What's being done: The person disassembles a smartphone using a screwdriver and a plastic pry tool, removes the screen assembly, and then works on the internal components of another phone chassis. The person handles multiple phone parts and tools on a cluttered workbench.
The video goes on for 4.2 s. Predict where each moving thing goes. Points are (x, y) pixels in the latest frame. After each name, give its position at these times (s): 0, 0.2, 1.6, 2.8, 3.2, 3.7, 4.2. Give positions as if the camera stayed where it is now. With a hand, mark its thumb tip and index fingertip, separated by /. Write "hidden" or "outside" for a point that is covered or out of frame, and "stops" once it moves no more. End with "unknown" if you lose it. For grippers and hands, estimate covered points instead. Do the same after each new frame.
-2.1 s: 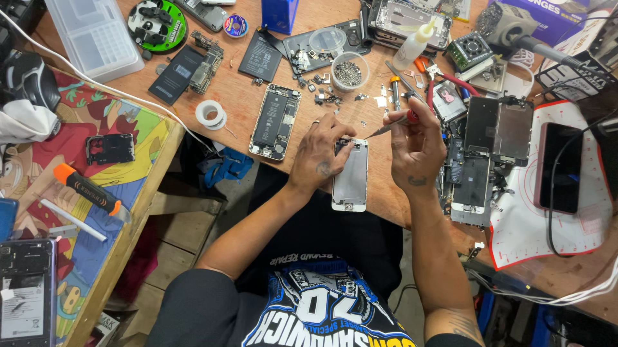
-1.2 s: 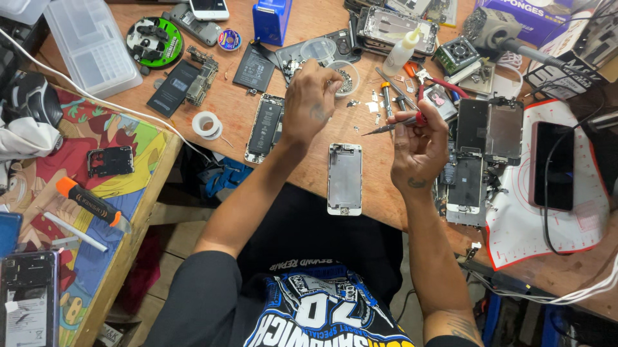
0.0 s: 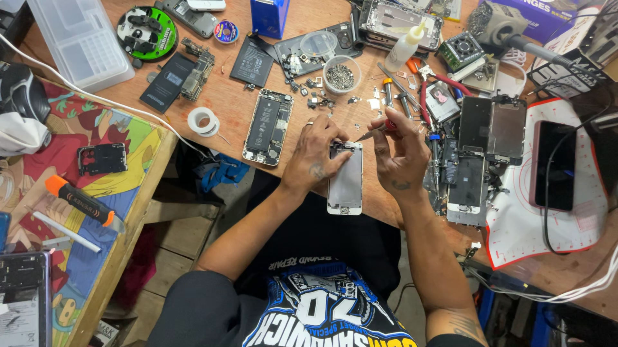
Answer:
red-capped precision screwdriver: (377, 131) (372, 133) (366, 136) (370, 132) (372, 131) (381, 126) (388, 125)
left hand: (351, 155)/(346, 137) (349, 151)/(345, 141) (348, 150)/(343, 142) (349, 149)/(344, 142) (348, 149)/(344, 141) (349, 143)/(348, 132) (354, 128)/(354, 131)
right hand: (374, 132)/(389, 110) (370, 133)/(382, 111) (354, 143)/(363, 124) (371, 133)/(382, 109) (368, 133)/(383, 108) (377, 129)/(397, 105) (384, 127)/(406, 103)

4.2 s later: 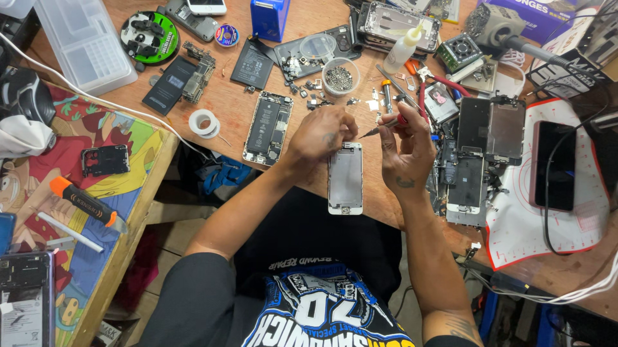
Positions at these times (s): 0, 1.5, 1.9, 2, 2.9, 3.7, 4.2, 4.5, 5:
red-capped precision screwdriver: (383, 126) (384, 127) (375, 129) (371, 130) (356, 138) stops
left hand: (350, 130)/(350, 133) (329, 66)/(333, 65) (348, 165)/(343, 133) (344, 162)/(339, 139) (347, 154)/(338, 143) stops
right hand: (380, 128)/(400, 104) (381, 127)/(401, 104) (371, 133)/(389, 108) (365, 135)/(381, 110) (351, 136)/(364, 115) (355, 134)/(361, 113) (350, 142)/(358, 122) (349, 145)/(358, 125) (359, 136)/(369, 114)

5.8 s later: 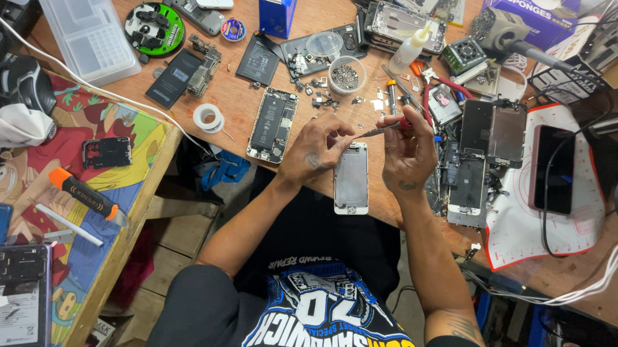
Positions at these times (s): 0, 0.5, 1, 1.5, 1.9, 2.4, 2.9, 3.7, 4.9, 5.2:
red-capped precision screwdriver: (383, 129) (398, 126) (399, 124) (407, 120) (367, 141) (361, 145) (360, 145) (359, 144) (404, 132) (394, 134)
left hand: (354, 140)/(352, 133) (354, 116)/(352, 114) (346, 73)/(350, 76) (355, 148)/(350, 127) (345, 143)/(342, 140) (344, 141)/(341, 137) (344, 142)/(341, 139) (343, 141)/(341, 139) (352, 150)/(348, 135) (354, 138)/(350, 139)
right hand: (387, 129)/(406, 108) (402, 127)/(426, 107) (402, 124)/(426, 104) (403, 123)/(412, 103) (357, 152)/(359, 133) (362, 147)/(355, 140) (362, 147)/(357, 140) (362, 149)/(354, 139) (399, 131)/(401, 129) (385, 131)/(385, 124)

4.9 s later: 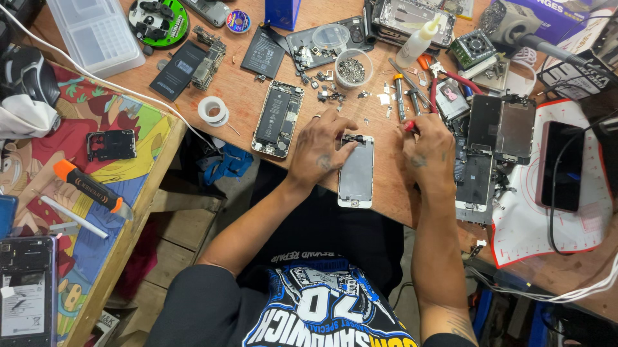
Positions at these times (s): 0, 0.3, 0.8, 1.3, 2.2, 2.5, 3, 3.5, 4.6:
red-capped precision screwdriver: (409, 127) (409, 127) (373, 131) (363, 128) (360, 128) (361, 127) (358, 131) (365, 128) (368, 127)
left hand: (356, 145)/(353, 130) (358, 133)/(354, 134) (353, 128)/(352, 119) (348, 128)/(350, 126) (346, 130)/(349, 127) (346, 135)/(351, 125) (349, 129)/(348, 128) (347, 128)/(349, 126) (353, 139)/(350, 132)
right hand: (404, 126)/(406, 124) (390, 126)/(390, 119) (370, 140)/(365, 133) (364, 137)/(361, 128) (363, 135)/(365, 132) (363, 134)/(366, 132) (365, 143)/(362, 129) (369, 135)/(369, 126) (373, 129)/(380, 120)

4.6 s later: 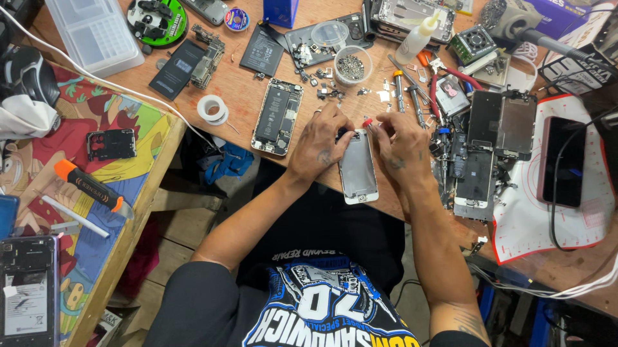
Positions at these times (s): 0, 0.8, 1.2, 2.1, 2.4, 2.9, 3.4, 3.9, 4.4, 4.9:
red-capped precision screwdriver: (367, 124) (395, 152) stops
slim metal pry tool: (406, 71) (411, 73) (430, 87) (393, 134) (394, 133) (385, 133) (387, 111) stops
left hand: (353, 136)/(350, 129) (349, 130)/(346, 125) (348, 132)/(344, 127) (349, 128)/(345, 125) (348, 129)/(345, 126) (347, 130)/(345, 126) stops
right hand: (374, 125)/(381, 117) (424, 93)/(426, 85) (422, 98)/(432, 97) (376, 134)/(385, 129) (379, 133)/(387, 129) (368, 135)/(377, 131) (376, 114)/(380, 111) (379, 112)/(382, 109) stops

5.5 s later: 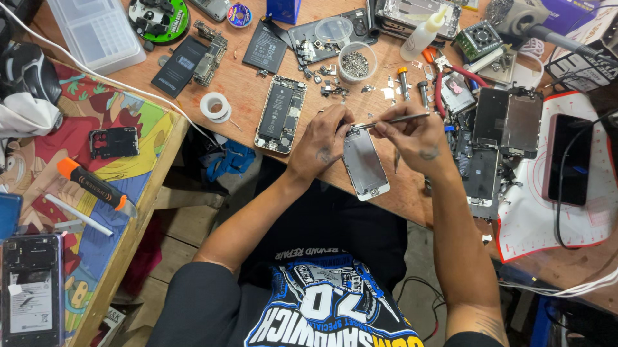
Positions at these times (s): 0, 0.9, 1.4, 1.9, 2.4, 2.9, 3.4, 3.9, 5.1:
slim metal pry tool: (393, 120) (389, 134) (374, 157) (376, 155) (389, 151) (366, 104) (370, 105) (378, 107) (403, 135)
right hand: (381, 126)/(384, 121) (374, 136)/(377, 133) (364, 153)/(367, 145) (369, 152)/(366, 140) (378, 147)/(380, 137) (360, 139)/(357, 121) (363, 127)/(362, 117) (366, 125)/(367, 113) (391, 134)/(389, 124)

